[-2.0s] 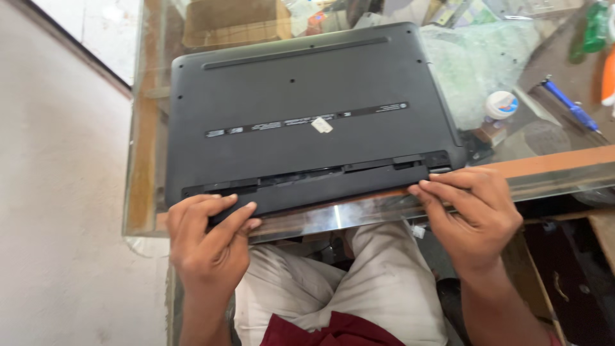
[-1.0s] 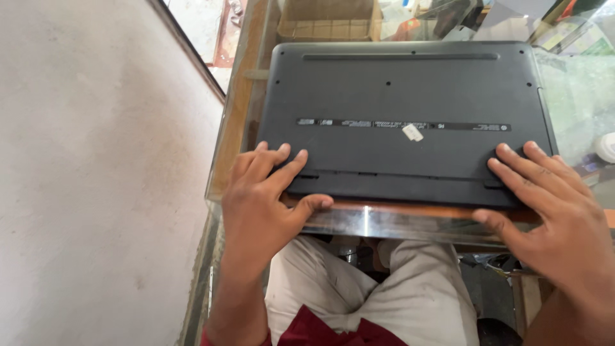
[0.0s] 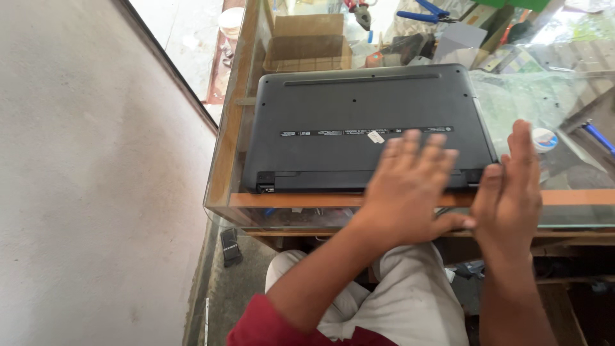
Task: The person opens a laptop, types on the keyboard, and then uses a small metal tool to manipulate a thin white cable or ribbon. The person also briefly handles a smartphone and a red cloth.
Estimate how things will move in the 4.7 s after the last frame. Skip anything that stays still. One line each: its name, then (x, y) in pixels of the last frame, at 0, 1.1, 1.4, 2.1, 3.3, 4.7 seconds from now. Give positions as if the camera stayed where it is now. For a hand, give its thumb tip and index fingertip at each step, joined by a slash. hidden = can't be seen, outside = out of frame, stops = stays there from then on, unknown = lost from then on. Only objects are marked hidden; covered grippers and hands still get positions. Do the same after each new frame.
black HP laptop: (367, 130) (368, 135) (362, 103) (360, 200) (342, 172) (338, 174)
black laptop battery: (357, 180) (375, 179) (385, 180) hidden hidden hidden
left hand: (470, 224)/(444, 148) (316, 81)/(248, 72) (232, 10)/(232, 43) (180, 251)/(212, 229) (288, 233)/(256, 216) (335, 234)/(317, 220)
right hand: (490, 162)/(514, 124) (428, 60)/(465, 80) (484, 13)/(483, 24) (476, 242)/(491, 244) (379, 244)/(363, 201) (347, 165)/(365, 147)

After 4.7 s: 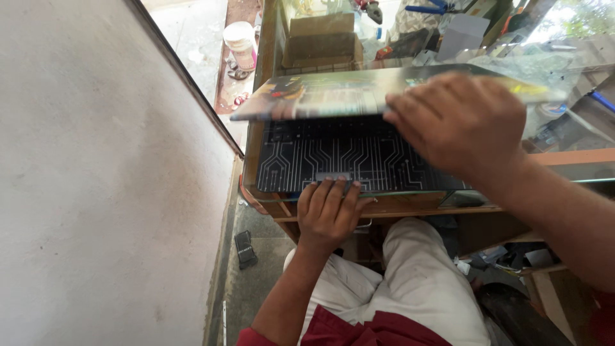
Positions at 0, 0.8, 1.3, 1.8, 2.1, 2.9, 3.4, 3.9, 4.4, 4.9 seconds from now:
black HP laptop: (375, 135) (366, 82) (362, 75) (371, 75) (366, 84) (365, 86) (366, 88) (363, 77) stops
left hand: (370, 195)/(354, 183) (359, 197)/(351, 181) (357, 201)/(350, 187) (350, 204)/(331, 182) (273, 91)/(254, 88) (278, 88)/(265, 93) (280, 86)/(266, 92) (339, 91)/(331, 77) (360, 111)/(349, 94) (359, 118)/(343, 100)

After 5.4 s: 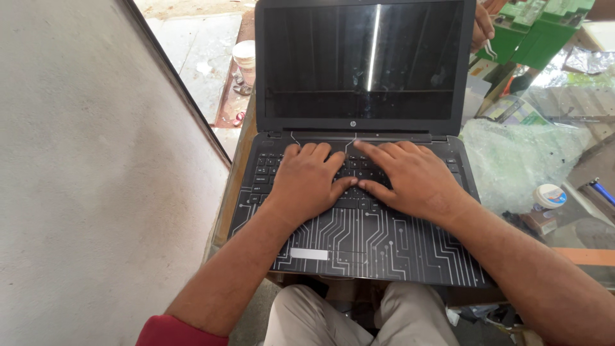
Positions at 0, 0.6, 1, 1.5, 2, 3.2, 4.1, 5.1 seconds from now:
left hand: (354, 180)/(341, 153) (356, 172)/(340, 138) (353, 170)/(339, 152) (358, 180)/(338, 156) (359, 188)/(337, 160) (348, 176)/(332, 153) stops
right hand: (365, 184)/(363, 143) (370, 175)/(368, 139) (370, 177)/(372, 130) (368, 176)/(369, 134) (370, 180)/(377, 141) (365, 180)/(377, 149) stops

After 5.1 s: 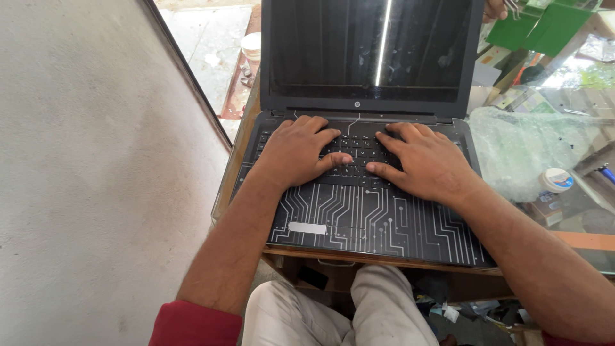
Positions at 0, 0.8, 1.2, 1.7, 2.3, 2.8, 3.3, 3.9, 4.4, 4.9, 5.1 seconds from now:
right hand: (371, 167)/(384, 134) (370, 169)/(382, 136) (371, 169)/(384, 135) (371, 166)/(384, 134) (369, 168)/(382, 136) (369, 169)/(382, 136) (382, 145)/(393, 93) (383, 145)/(389, 164) (379, 148)/(390, 168) (372, 159)/(386, 165) (369, 163)/(381, 166)

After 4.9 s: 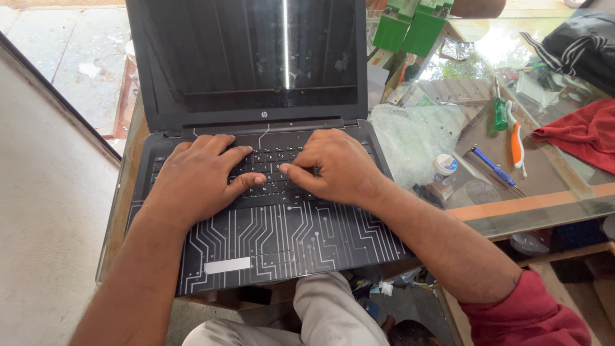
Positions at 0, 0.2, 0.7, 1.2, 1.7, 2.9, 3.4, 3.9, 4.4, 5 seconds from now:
left hand: (264, 180)/(244, 149) (264, 180)/(244, 149) (261, 179)/(243, 149) (261, 176)/(243, 148) (263, 174)/(245, 146) (257, 169)/(238, 145) (246, 173)/(235, 147) stops
right hand: (285, 171)/(301, 174) (284, 176)/(297, 176) (282, 180)/(293, 177) (283, 173)/(280, 156) (281, 171)/(282, 158) (289, 156)/(291, 147) (287, 159)/(290, 149) (293, 149)/(294, 139) (293, 161)/(292, 147) (385, 73)/(382, 63)

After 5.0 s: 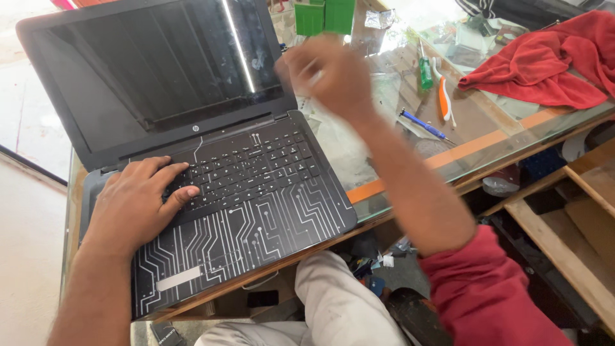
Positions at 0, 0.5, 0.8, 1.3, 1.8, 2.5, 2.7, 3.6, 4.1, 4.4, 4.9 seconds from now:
left hand: (195, 189)/(181, 164) (193, 191)/(178, 166) (188, 193)/(175, 167) (199, 188)/(183, 163) (210, 180)/(191, 159) (225, 175)/(203, 170) (220, 172)/(203, 177) (183, 163)/(177, 170) (192, 157)/(181, 167) (190, 154)/(180, 163) (194, 159)/(183, 172)
right hand: (292, 64)/(286, 55) (366, 70)/(369, 66) (370, 81)/(378, 72) (366, 85)/(375, 74) (336, 43)/(327, 33) (230, 162)/(242, 147) (226, 166)/(234, 151) unknown

